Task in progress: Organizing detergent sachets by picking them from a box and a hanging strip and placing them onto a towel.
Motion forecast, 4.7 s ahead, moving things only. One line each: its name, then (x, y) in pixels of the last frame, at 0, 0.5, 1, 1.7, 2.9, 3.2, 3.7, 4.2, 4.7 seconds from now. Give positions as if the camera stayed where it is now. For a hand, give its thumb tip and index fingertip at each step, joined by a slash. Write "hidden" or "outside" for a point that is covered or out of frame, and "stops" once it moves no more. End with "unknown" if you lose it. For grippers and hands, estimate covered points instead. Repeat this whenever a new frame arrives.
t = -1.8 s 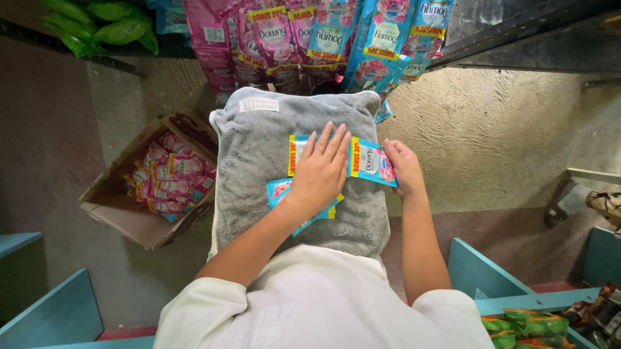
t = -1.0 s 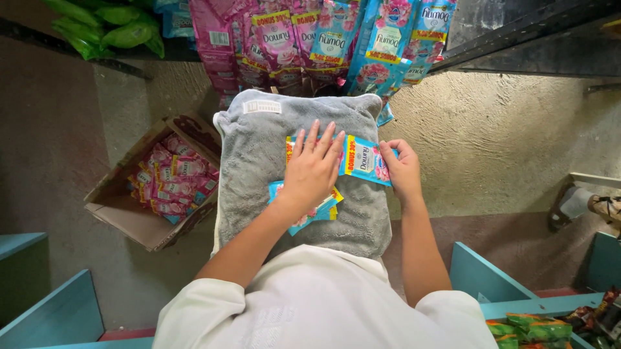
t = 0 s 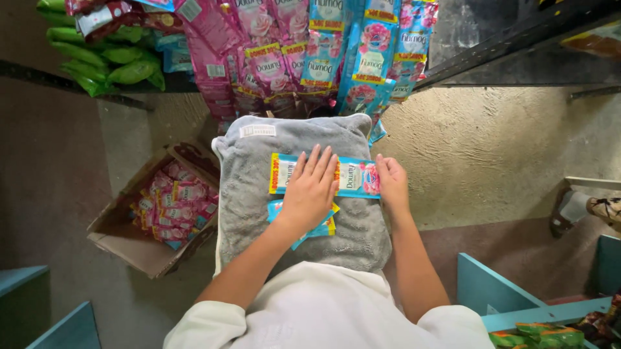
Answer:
blue Downy sachet: (358, 178) (359, 177) (357, 178) (358, 180) (358, 184) (359, 185) (360, 187) (367, 185) (468, 215)
right hand: (380, 158)/(374, 167) (376, 156)/(370, 169) (377, 161)/(372, 173) (379, 169)/(374, 185) (386, 178)/(379, 193) (389, 180)/(381, 195) (391, 181)/(382, 198) (388, 188)/(384, 197) (477, 205)/(472, 210)

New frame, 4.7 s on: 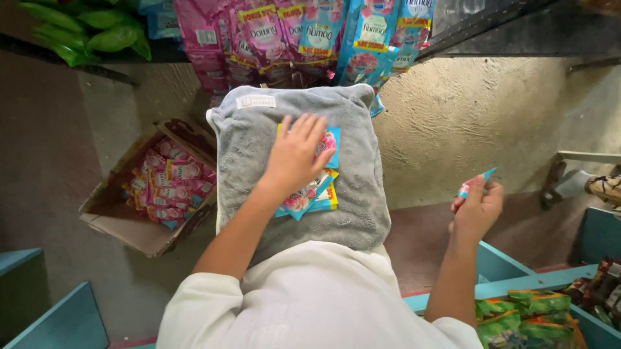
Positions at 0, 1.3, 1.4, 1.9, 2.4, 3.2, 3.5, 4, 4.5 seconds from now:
blue Downy sachet: (312, 146) (308, 179) (309, 179) (307, 185) hidden hidden hidden hidden hidden
stack of blue Downy sachets: (307, 195) (306, 194) (307, 194) (305, 197) (307, 198) (362, 170) (351, 161) (358, 170) (348, 171)
left hand: (336, 151)/(326, 119) (321, 187)/(302, 157) (324, 183)/(296, 162) (318, 191)/(294, 171) (314, 210)/(308, 175) (342, 188)/(359, 159) (341, 181)/(340, 146) (342, 187)/(348, 158) (338, 180)/(346, 158)
right hand: (483, 177)/(477, 183) (332, 185)/(334, 185) (334, 185)/(334, 183) (334, 186)/(337, 193) (333, 187)/(337, 182) (360, 185)/(385, 144) (355, 181)/(403, 138) (354, 186)/(400, 149) (348, 183)/(385, 155)

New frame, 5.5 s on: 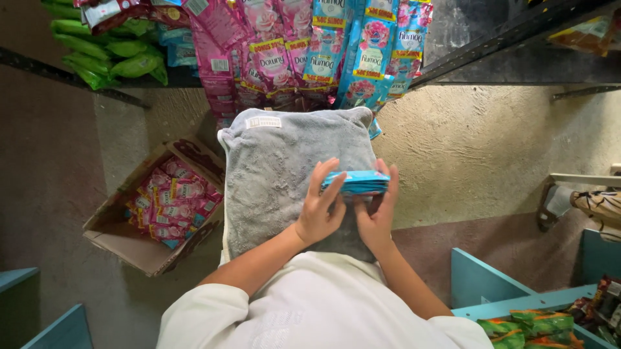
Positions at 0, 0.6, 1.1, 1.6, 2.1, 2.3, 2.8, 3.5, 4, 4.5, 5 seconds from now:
stack of blue Downy sachets: (356, 183) (351, 182) (351, 180) (348, 181) (348, 181) (348, 182) (348, 181) (347, 181) (348, 184) (327, 194) (282, 189)
left hand: (341, 194)/(346, 173) (333, 191)/(335, 165) (331, 191)/(341, 169) (331, 193)/(340, 171) (336, 192)/(340, 173) (338, 190)/(339, 174) (338, 191)/(338, 177) (340, 191)/(339, 176) (341, 194)/(339, 179) (310, 208)/(315, 201) (267, 209)/(272, 208)
right hand: (352, 195)/(396, 169) (348, 194)/(387, 168) (350, 196)/(386, 167) (350, 194)/(377, 164) (348, 196)/(373, 167) (347, 196)/(372, 166) (348, 196)/(374, 165) (348, 195)/(375, 165) (349, 196)/(376, 166) (328, 219)/(353, 165) (322, 198)/(333, 171)

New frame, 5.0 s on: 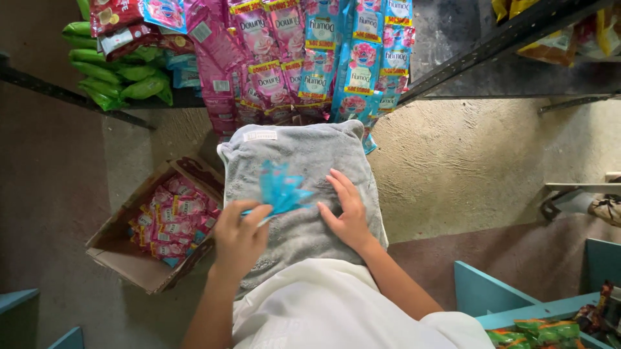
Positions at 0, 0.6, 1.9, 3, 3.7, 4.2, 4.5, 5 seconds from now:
stack of blue Downy sachets: (279, 192) (318, 216) (281, 213) (262, 193) (263, 194) (126, 197) (46, 273) (103, 252)
left hand: (265, 212)/(270, 209) (296, 230)/(307, 220) (278, 204)/(279, 191) (246, 182)/(257, 172) (246, 185)/(257, 176) (86, 216)/(112, 193) (1, 303)/outside (70, 250)/(71, 258)
right hand: (318, 204)/(327, 177) (312, 246)/(311, 185) (335, 175)/(339, 163) (312, 189)/(332, 152) (310, 188)/(330, 152) (321, 185)/(340, 151) (310, 186)/(326, 152) (307, 189)/(323, 154)

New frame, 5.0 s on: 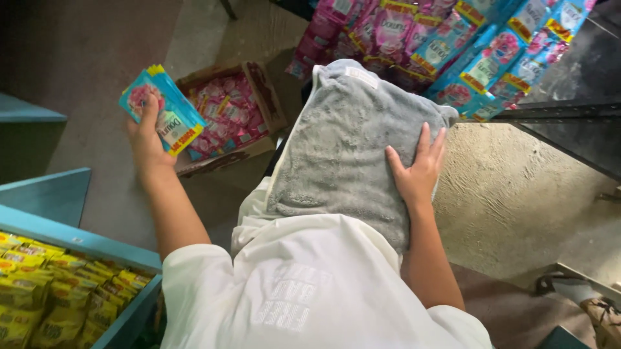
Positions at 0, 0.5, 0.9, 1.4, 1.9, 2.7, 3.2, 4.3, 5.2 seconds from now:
stack of blue Downy sachets: (162, 111) (172, 116) (174, 121) (226, 113) stops
gray towel: (353, 151) (353, 151) (353, 151) (353, 151) (353, 151) (359, 161) (364, 156) (366, 153) (359, 158)
left hand: (152, 89)/(140, 99) (188, 97)/(163, 99) (180, 106)/(149, 101) (255, 112)/(217, 86) (363, 137)/(364, 102) (421, 163)/(439, 141) (435, 175)/(446, 146) (441, 158)/(449, 137) (436, 137)/(445, 122)
right hand: (387, 150)/(426, 124) (389, 150)/(428, 124) (393, 150)/(429, 124) (388, 150)/(426, 124) (402, 152)/(432, 124) (446, 104)/(460, 102) (449, 88)/(465, 102) (436, 105)/(445, 114) (424, 102)/(426, 115)

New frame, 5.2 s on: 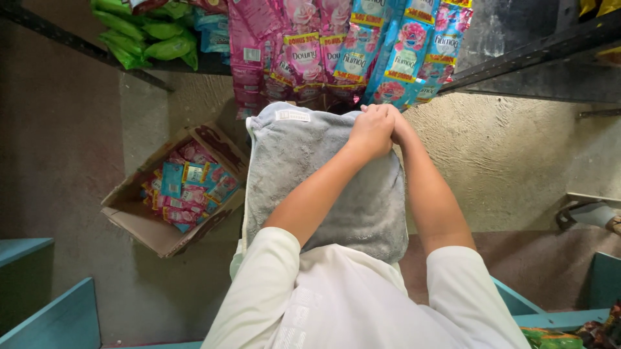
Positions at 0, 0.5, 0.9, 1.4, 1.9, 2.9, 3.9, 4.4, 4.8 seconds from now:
blue Downy sachet: outside outside outside outside outside outside outside outside (354, 17)
left hand: (386, 136)/(387, 119) (388, 141)/(385, 127) (382, 154)/(379, 133) (382, 153)/(378, 136) (383, 154)/(381, 133) (383, 156)/(382, 139) (236, 2)/(234, 1) outside (238, 37)/(239, 64)
right hand: (361, 110)/(368, 120) (362, 109)/(365, 121) (377, 92)/(374, 102) (371, 126)/(376, 102) (383, 119)/(388, 107) (378, 125)/(373, 125) (363, 134)/(378, 117) (368, 129)/(377, 112) (388, 117)/(392, 114)

